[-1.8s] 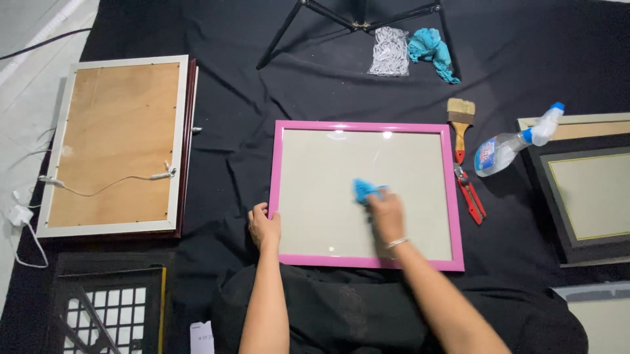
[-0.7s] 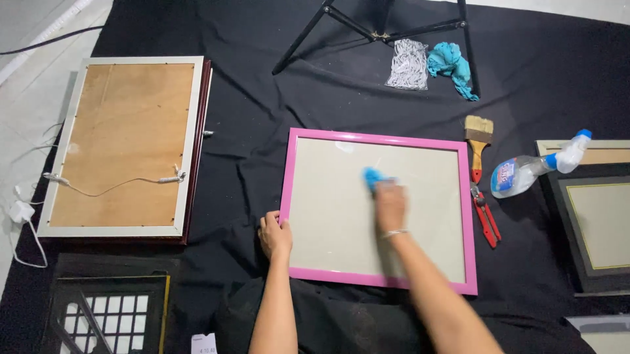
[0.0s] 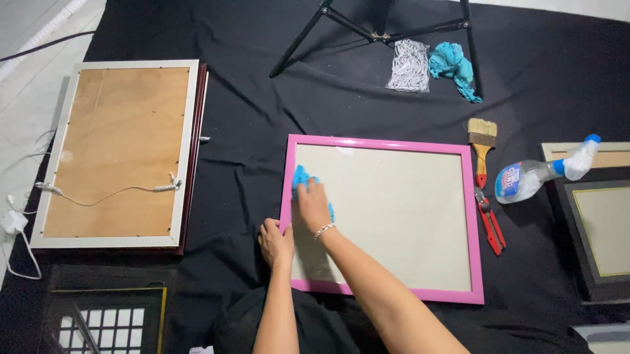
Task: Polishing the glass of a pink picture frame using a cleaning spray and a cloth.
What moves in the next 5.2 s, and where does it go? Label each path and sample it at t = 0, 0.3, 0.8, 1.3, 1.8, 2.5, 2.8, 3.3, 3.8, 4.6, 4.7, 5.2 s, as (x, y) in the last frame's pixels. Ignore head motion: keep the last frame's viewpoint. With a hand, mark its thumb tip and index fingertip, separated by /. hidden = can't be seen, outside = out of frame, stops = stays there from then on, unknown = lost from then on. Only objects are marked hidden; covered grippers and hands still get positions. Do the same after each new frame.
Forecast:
blue cloth: (301, 180) (349, 168) (431, 165) (292, 160) (438, 160) (322, 145) (299, 158) (451, 190) (306, 190) (441, 206) (410, 199) (302, 215)
right hand: (301, 194)/(300, 189) (354, 183)/(350, 173) (425, 172)/(434, 162) (303, 172)/(296, 166) (442, 173)/(446, 163) (317, 162)/(320, 149) (310, 172)/(303, 163) (455, 203)/(459, 191) (310, 207)/(306, 199) (432, 214)/(443, 207) (400, 213)/(409, 201) (313, 229)/(307, 221)

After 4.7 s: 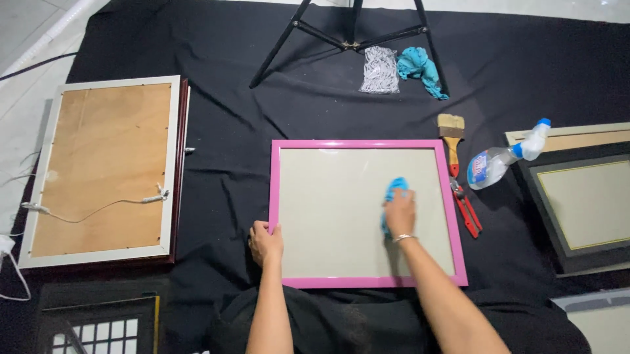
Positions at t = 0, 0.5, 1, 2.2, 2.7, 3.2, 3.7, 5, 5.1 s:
blue cloth: (395, 191) (292, 212) (434, 205) (427, 216) (282, 235) (392, 218) (436, 221) (431, 217) (429, 213)
left hand: (278, 226)/(269, 229) (277, 228)/(269, 229) (278, 227)/(269, 228) (276, 233)/(268, 230) (274, 266)/(268, 239) (276, 280)/(267, 238) (288, 280)/(269, 241) (279, 280)/(264, 241) (275, 279)/(266, 240)
right hand: (386, 204)/(394, 192) (303, 224)/(298, 218) (436, 218)/(441, 205) (431, 229)/(432, 217) (282, 252)/(274, 243) (406, 231)/(396, 218) (429, 235)/(441, 222) (441, 234)/(437, 218) (432, 231)/(432, 216)

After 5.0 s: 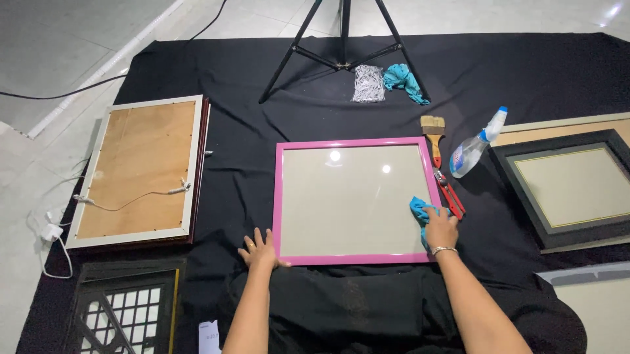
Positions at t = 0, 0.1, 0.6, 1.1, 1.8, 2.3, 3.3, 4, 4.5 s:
blue cloth: (419, 209) (418, 207) (284, 232) (392, 223) (302, 222) (336, 247) (283, 237) (414, 241) (340, 245)
left hand: (280, 265)/(267, 231) (276, 265)/(269, 231) (275, 264)/(267, 230) (272, 265)/(268, 229) (268, 249)/(269, 227) (268, 247)/(275, 221) (266, 253)/(272, 220) (267, 248)/(274, 221) (265, 247)/(273, 220)
right hand: (430, 225)/(425, 211) (422, 224)/(422, 210) (289, 242)/(281, 241) (413, 228)/(399, 225) (306, 235)/(301, 231) (348, 252)/(346, 249) (279, 256)/(282, 245) (433, 240)/(419, 239) (352, 253)/(345, 246)

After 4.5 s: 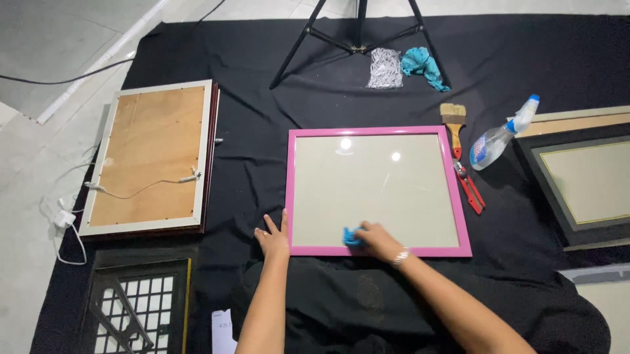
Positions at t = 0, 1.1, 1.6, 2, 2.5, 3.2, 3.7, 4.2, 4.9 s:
blue cloth: (351, 237) (435, 234) (336, 223) (295, 219) (432, 207) (315, 196) (344, 190) (438, 191) (303, 185)
left hand: (277, 238)/(284, 211) (278, 236)/(284, 212) (278, 234)/(283, 211) (279, 238)/(280, 214) (277, 236)/(282, 213) (278, 236)/(282, 213) (277, 236)/(282, 213) (308, 235)/(285, 215) (292, 222)/(284, 218)
right hand: (363, 245)/(357, 237) (450, 240)/(443, 229) (338, 237)/(335, 224) (301, 227)/(295, 225) (437, 220)/(438, 205) (315, 208)/(314, 195) (355, 192)/(349, 188) (442, 198)/(446, 189) (304, 197)/(303, 188)

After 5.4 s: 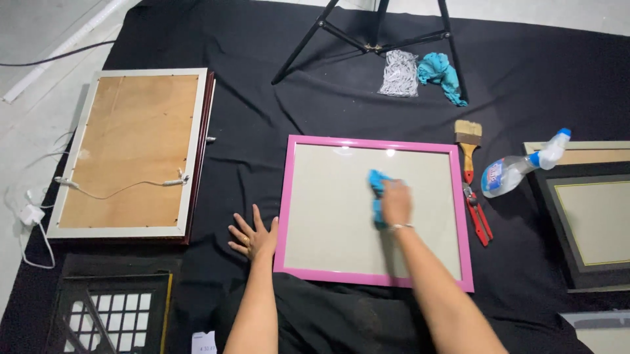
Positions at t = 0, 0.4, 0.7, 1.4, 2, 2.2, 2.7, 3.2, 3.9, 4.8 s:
blue cloth: (378, 186) (432, 191) (324, 179) (422, 179) (320, 180) (291, 181) (407, 179) (434, 187) (292, 171) (418, 167)
right hand: (389, 194)/(383, 182) (429, 202)/(432, 194) (321, 194)/(322, 184) (433, 191)/(430, 178) (320, 196)/(322, 181) (294, 190)/(292, 188) (416, 190)/(415, 176) (428, 197)/(439, 189) (296, 179)/(295, 176) (423, 176)/(429, 166)

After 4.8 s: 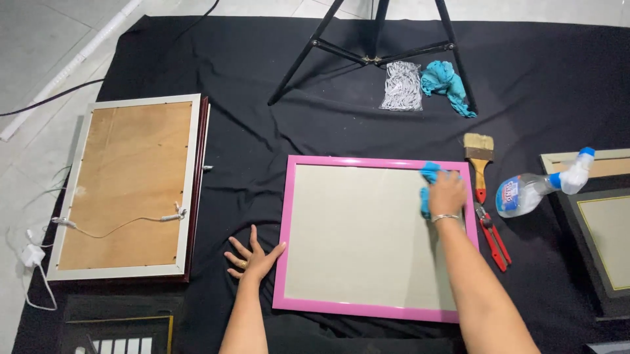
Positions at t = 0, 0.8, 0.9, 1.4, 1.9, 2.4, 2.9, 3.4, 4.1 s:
blue cloth: (428, 178) (450, 249) (451, 268) (446, 251) (438, 177) (442, 215) (442, 282) (430, 197) (422, 236)
right hand: (433, 187)/(440, 177) (456, 260)/(464, 254) (461, 275)/(464, 277) (451, 260)/(458, 254) (445, 181)/(452, 171) (448, 229)/(454, 217) (458, 297)/(453, 280) (439, 205)/(442, 192) (438, 249)/(429, 234)

